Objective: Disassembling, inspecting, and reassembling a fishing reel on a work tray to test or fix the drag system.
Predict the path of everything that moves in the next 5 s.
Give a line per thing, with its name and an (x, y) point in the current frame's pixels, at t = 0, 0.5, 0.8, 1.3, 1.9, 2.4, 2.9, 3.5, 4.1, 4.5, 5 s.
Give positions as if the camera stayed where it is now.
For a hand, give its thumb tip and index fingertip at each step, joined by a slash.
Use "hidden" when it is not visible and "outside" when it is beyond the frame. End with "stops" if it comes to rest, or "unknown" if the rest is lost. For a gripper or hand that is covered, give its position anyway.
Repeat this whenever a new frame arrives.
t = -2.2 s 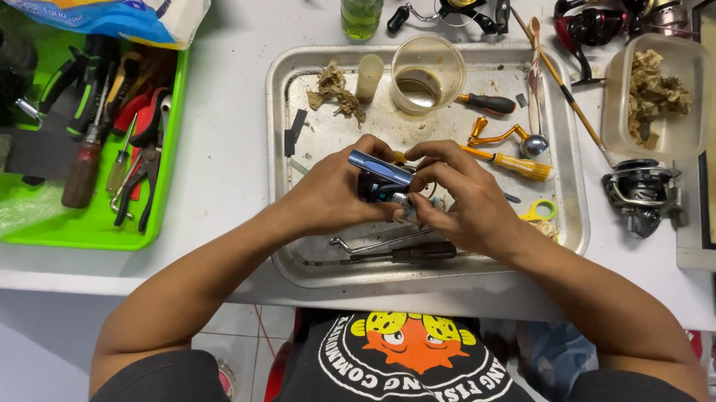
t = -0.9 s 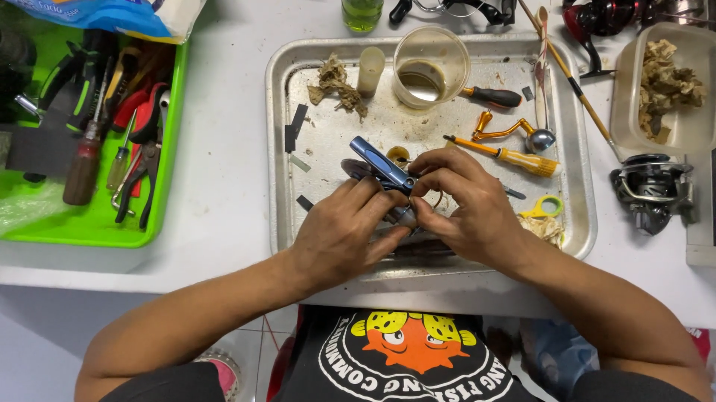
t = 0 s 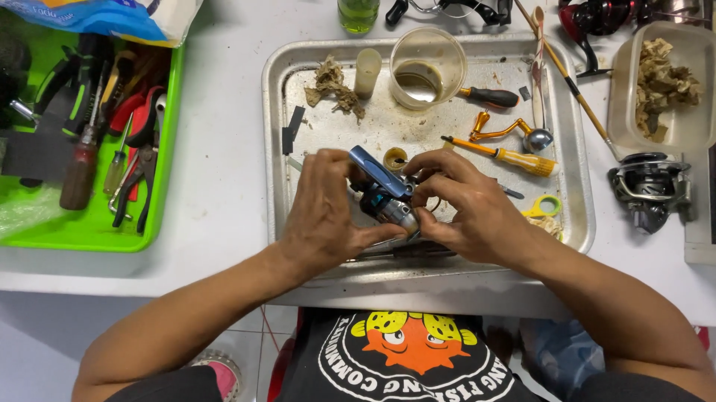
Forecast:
blue spinning reel with gold bail: (378, 195) (380, 199) (382, 198) (373, 154) (371, 160) (364, 151) (372, 160) stops
silver and blue reel spool: (401, 214) (406, 215) (415, 209) (427, 159) (419, 174) (412, 150) (419, 168) stops
dark blue drag knob: hidden hidden hidden (448, 157) (438, 174) (433, 146) (438, 168) (434, 167) stops
left hand: (407, 228)/(367, 172) (399, 234)/(394, 181) (405, 228)/(393, 180) (403, 191)/(384, 123) (398, 194)/(387, 122) (400, 176)/(391, 105) (395, 194)/(399, 127) (398, 192)/(399, 131) (397, 189)/(401, 132) (397, 185)/(399, 134) (396, 186)/(396, 125)
right hand: (414, 209)/(419, 207) (420, 203)/(422, 205) (429, 197)/(432, 197) (457, 173)/(454, 156) (447, 162)/(441, 173) (418, 192)/(437, 137) (448, 168)/(445, 171) (441, 173)/(442, 170) (438, 167)/(438, 163) (441, 170)/(439, 166) (442, 174)/(442, 158)

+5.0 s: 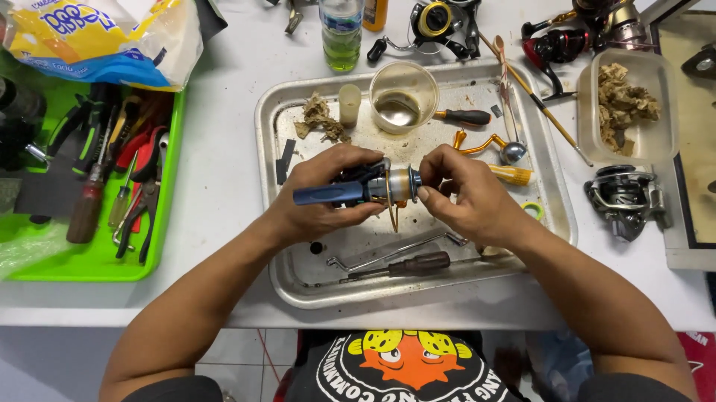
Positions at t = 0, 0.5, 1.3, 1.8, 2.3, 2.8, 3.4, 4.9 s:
blue spinning reel with gold bail: (358, 186) (355, 185) (355, 191) (355, 189) (355, 187) (354, 188) (355, 185) (359, 160)
silver and blue reel spool: (398, 185) (396, 186) (392, 192) (394, 192) (395, 189) (394, 189) (394, 188) (400, 157)
dark blue drag knob: (417, 182) (414, 185) (413, 191) (414, 191) (415, 188) (414, 188) (413, 186) (419, 156)
left hand: (381, 205)/(377, 151) (376, 206)/(375, 150) (366, 183)/(375, 153) (368, 185)/(374, 151) (371, 188)/(373, 153) (371, 187)/(372, 151) (370, 181)/(373, 148) (377, 158)/(377, 119)
right hand: (425, 193)/(424, 179) (421, 192)/(419, 177) (423, 196)/(423, 185) (422, 192)/(426, 185) (421, 194)/(423, 183) (421, 195)/(420, 185) (417, 182)/(410, 183) (423, 163)/(420, 156)

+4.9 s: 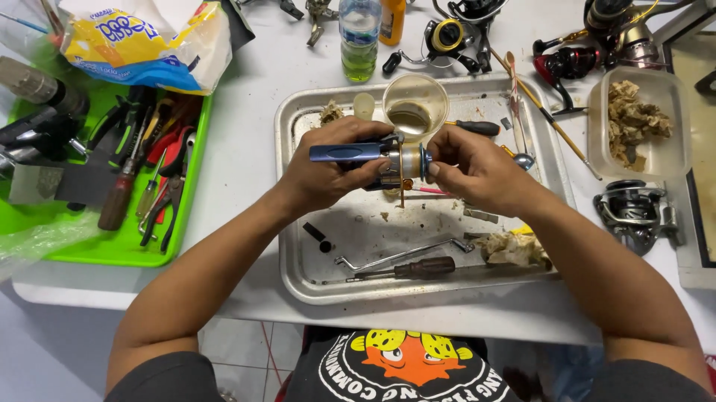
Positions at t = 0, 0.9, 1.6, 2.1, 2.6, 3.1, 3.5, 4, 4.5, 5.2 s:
blue spinning reel with gold bail: (371, 162) (369, 168) (367, 175) (373, 181) (367, 174) (369, 175) (372, 181) (376, 185) stops
silver and blue reel spool: (411, 161) (402, 167) (406, 172) (409, 171) (422, 159) (423, 162) (431, 166) (429, 166) (419, 164) (416, 169)
left hand: (389, 161)/(391, 125) (383, 168)/(382, 138) (386, 176)/(387, 148) (394, 191)/(392, 156) (393, 192)/(386, 143) (396, 189)/(389, 141) (402, 192)/(392, 143) (402, 197)/(394, 149) (399, 195)/(393, 154) (402, 201)/(392, 155)
right hand: (433, 169)/(430, 163) (434, 163)/(431, 157) (426, 173)/(419, 165) (418, 187)/(413, 154) (438, 169)/(430, 142) (444, 161)/(425, 146) (458, 161)/(427, 159) (447, 161)/(418, 149) (436, 154)/(421, 154) (429, 157)/(417, 160)

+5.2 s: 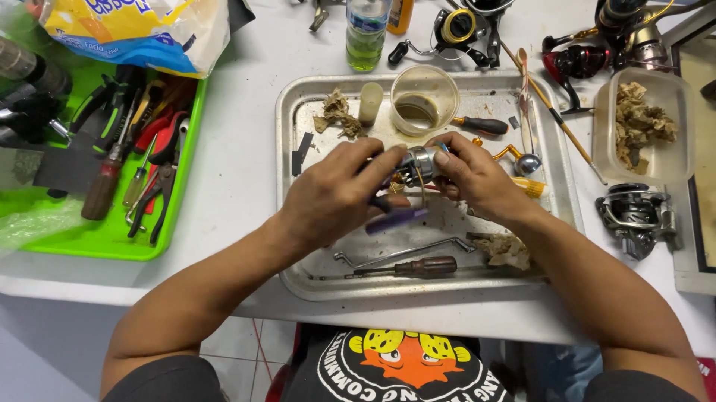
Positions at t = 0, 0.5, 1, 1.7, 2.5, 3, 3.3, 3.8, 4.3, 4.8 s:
blue spinning reel with gold bail: (388, 182) (386, 173) (371, 159) (380, 173) (384, 175) (384, 178) (385, 178) (385, 178) (378, 169) (372, 163)
left hand: (410, 198)/(402, 149) (414, 208)/(403, 135) (396, 184)/(394, 122) (406, 194)/(409, 142) (409, 196)/(412, 144) (410, 193)/(411, 143) (407, 192)/(411, 146) (404, 190)/(410, 147) (410, 188)/(401, 133) (402, 184)/(389, 124)
right hand: (437, 152)/(424, 155) (426, 171)/(416, 153) (456, 139)/(417, 146) (438, 166)/(419, 154) (436, 174)/(431, 150) (435, 169)/(433, 156) (435, 173)/(434, 161) (437, 168)/(434, 160) (443, 164)/(438, 155) (453, 164)/(443, 147)

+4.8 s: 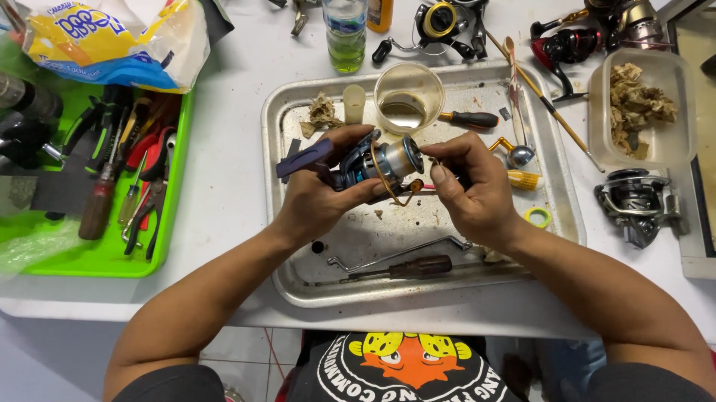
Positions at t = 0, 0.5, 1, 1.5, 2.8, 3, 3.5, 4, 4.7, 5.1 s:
blue spinning reel with gold bail: (354, 168) (352, 171) (350, 170) (346, 170) (354, 180) (354, 177) (359, 188) (363, 191) (354, 188) (356, 195)
silver and blue reel spool: (398, 159) (398, 160) (397, 162) (394, 157) (403, 178) (402, 175) (402, 187) (403, 191) (402, 188) (401, 200)
dark blue drag knob: (461, 175) (461, 184) (466, 187) (461, 193) hidden hidden (463, 187) (467, 194) (473, 201) (473, 207)
small brownish drag washer: hidden hidden hidden hidden (438, 170) (432, 166) (430, 183) (423, 188) (416, 187) (405, 187)
left hand: (385, 186)/(368, 127) (381, 185)/(371, 128) (378, 188)/(371, 129) (376, 188)/(355, 123) (382, 203)/(380, 141) (381, 202)/(375, 139) (385, 208)/(388, 151) (381, 205)/(391, 154) (375, 207)/(383, 149) (377, 218)/(387, 156)
right hand: (434, 164)/(425, 146) (438, 174)/(420, 159) (446, 180)/(421, 154) (440, 181)/(414, 151) (450, 164)/(430, 158) (443, 166)/(429, 154) (430, 194)/(434, 170) (426, 200)/(418, 175) (439, 194)/(419, 167) (416, 200)/(412, 195)

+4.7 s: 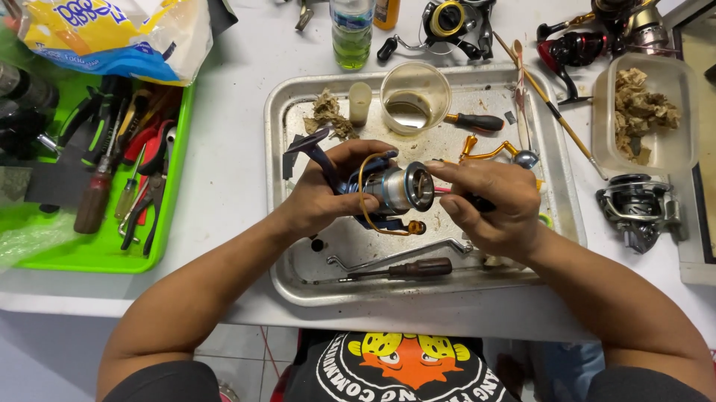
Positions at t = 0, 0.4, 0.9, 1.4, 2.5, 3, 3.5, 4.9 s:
blue spinning reel with gold bail: (359, 186) (360, 193) (350, 184) (351, 181) (355, 180) (366, 193) (365, 209) (354, 196)
silver and blue reel spool: (407, 188) (406, 200) (388, 187) (391, 183) (400, 180) (404, 196) (404, 220) (391, 201)
dark blue drag knob: (481, 202) (480, 208) (467, 151) (452, 155) (465, 153) (451, 205) (442, 217) (454, 230)
small brownish drag washer: (422, 186) (411, 187) (397, 187) (401, 182) (412, 179) hidden hidden (399, 201)
left hand: (380, 207)/(389, 147) (382, 218)/(393, 155) (355, 199)/(378, 146) (361, 193)/(378, 143) (373, 190)/(381, 140) (380, 200)/(398, 156) (375, 213)/(407, 178) (355, 204)/(390, 157)
right hand: (446, 194)/(426, 167) (423, 200)/(419, 195) (466, 165)/(446, 133) (457, 164)/(434, 126) (445, 168)/(447, 128) (419, 204)/(449, 150) (417, 225)/(433, 147) (448, 235)/(443, 225)

